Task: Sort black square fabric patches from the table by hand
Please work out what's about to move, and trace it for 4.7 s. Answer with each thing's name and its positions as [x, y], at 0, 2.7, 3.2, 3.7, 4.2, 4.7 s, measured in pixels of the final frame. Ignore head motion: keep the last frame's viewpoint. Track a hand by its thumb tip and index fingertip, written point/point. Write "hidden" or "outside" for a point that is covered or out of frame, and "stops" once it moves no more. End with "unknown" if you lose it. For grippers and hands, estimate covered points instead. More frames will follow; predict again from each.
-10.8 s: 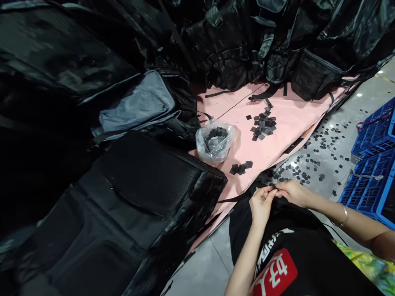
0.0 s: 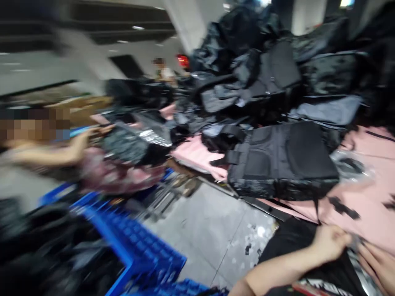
black square fabric patch: [354, 242] hidden [323, 249] [303, 250] [311, 259] [320, 279]
left hand: [358, 237]/[359, 248] [236, 250]/[237, 253] [241, 260]/[242, 261] [287, 241]/[290, 239] [308, 256]/[311, 252] [322, 282]/[315, 282]

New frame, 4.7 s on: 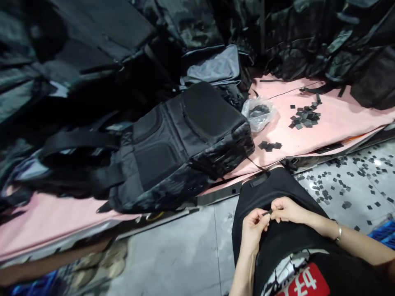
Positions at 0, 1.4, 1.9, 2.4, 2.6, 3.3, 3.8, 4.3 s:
black square fabric patch: [270, 213] [291, 203] [293, 210] [291, 207] [290, 205] [285, 190] [281, 187] [284, 192]
left hand: [271, 215]/[268, 219] [293, 208]/[287, 215] [298, 212]/[290, 220] [298, 214]/[296, 212] [295, 212]/[294, 211] [285, 195]/[283, 199] [283, 192]/[282, 198] [283, 196]/[283, 194]
right hand: [269, 217]/[276, 217] [295, 202]/[288, 198] [296, 212]/[286, 206] [294, 207]/[286, 202] [291, 205]/[283, 202] [289, 195]/[285, 187] [284, 190]/[279, 183] [283, 195]/[281, 188]

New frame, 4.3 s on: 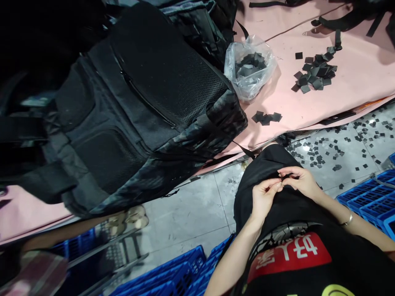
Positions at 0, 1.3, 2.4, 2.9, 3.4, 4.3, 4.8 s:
black square fabric patch: [283, 178] [282, 186] [284, 188] [284, 186] [279, 183] [281, 187] [276, 183]
left hand: [282, 184]/[281, 180] [288, 192]/[284, 192] [286, 190]/[284, 189] [284, 187]/[284, 189] [280, 188]/[278, 177] [284, 192]/[279, 179] [277, 188]/[275, 182]
right hand: [282, 182]/[279, 172] [282, 191]/[280, 188] [287, 188]/[283, 190] [287, 186]/[283, 187] [282, 184]/[280, 185] [276, 180]/[281, 190] [278, 180]/[283, 191]

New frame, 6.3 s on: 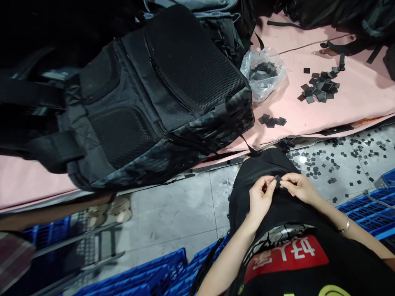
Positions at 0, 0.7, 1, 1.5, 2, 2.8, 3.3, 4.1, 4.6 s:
left hand: [276, 183]/[276, 180] [277, 185]/[269, 195] [269, 179]/[269, 193] [270, 187]/[268, 183] [281, 185]/[276, 175] [276, 181]/[273, 182] [277, 182]/[275, 180] [282, 189]/[282, 186] [282, 188]/[281, 190]
right hand: [281, 183]/[282, 187] [279, 179]/[284, 192] [278, 179]/[278, 188] [283, 175]/[277, 171] [278, 174]/[282, 182] [277, 180]/[276, 183] [278, 180]/[283, 185] [278, 184]/[289, 190] [279, 182]/[288, 193]

